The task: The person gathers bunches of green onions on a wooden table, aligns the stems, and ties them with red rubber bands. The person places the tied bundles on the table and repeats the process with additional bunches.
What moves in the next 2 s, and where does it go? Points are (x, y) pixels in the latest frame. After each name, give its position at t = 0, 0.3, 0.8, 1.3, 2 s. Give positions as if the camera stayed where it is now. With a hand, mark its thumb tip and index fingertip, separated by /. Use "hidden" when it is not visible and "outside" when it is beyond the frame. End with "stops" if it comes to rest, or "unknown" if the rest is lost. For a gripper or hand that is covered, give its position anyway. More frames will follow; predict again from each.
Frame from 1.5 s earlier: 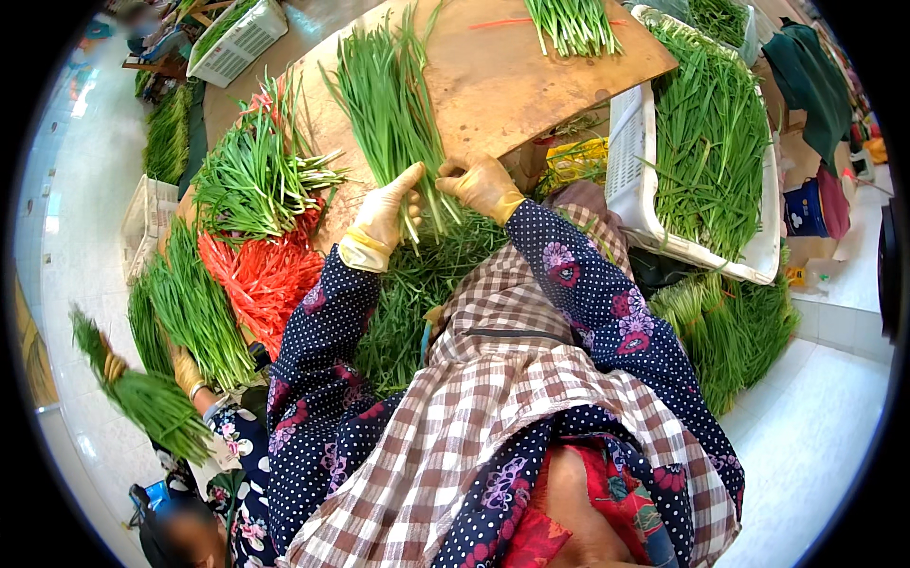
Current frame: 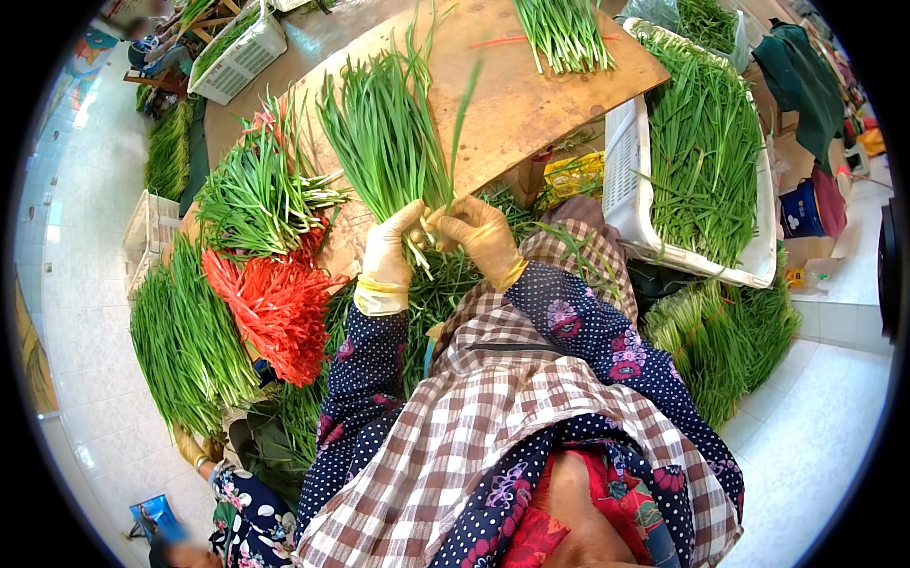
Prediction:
large bunch of green onions: (381, 142) (363, 151) (346, 156) (358, 172) (378, 164)
single green onion leaf: (459, 125) (559, 150) hidden hidden hidden
left hand: (416, 204)/(420, 206) (383, 206)/(392, 198) (357, 212)/(373, 190) (399, 223)/(404, 219) (422, 220)/(429, 216)
right hand: (440, 219)/(437, 217) (524, 247)/(519, 254) (443, 225)/(460, 217) (475, 216)/(490, 219) (432, 255)/(454, 255)

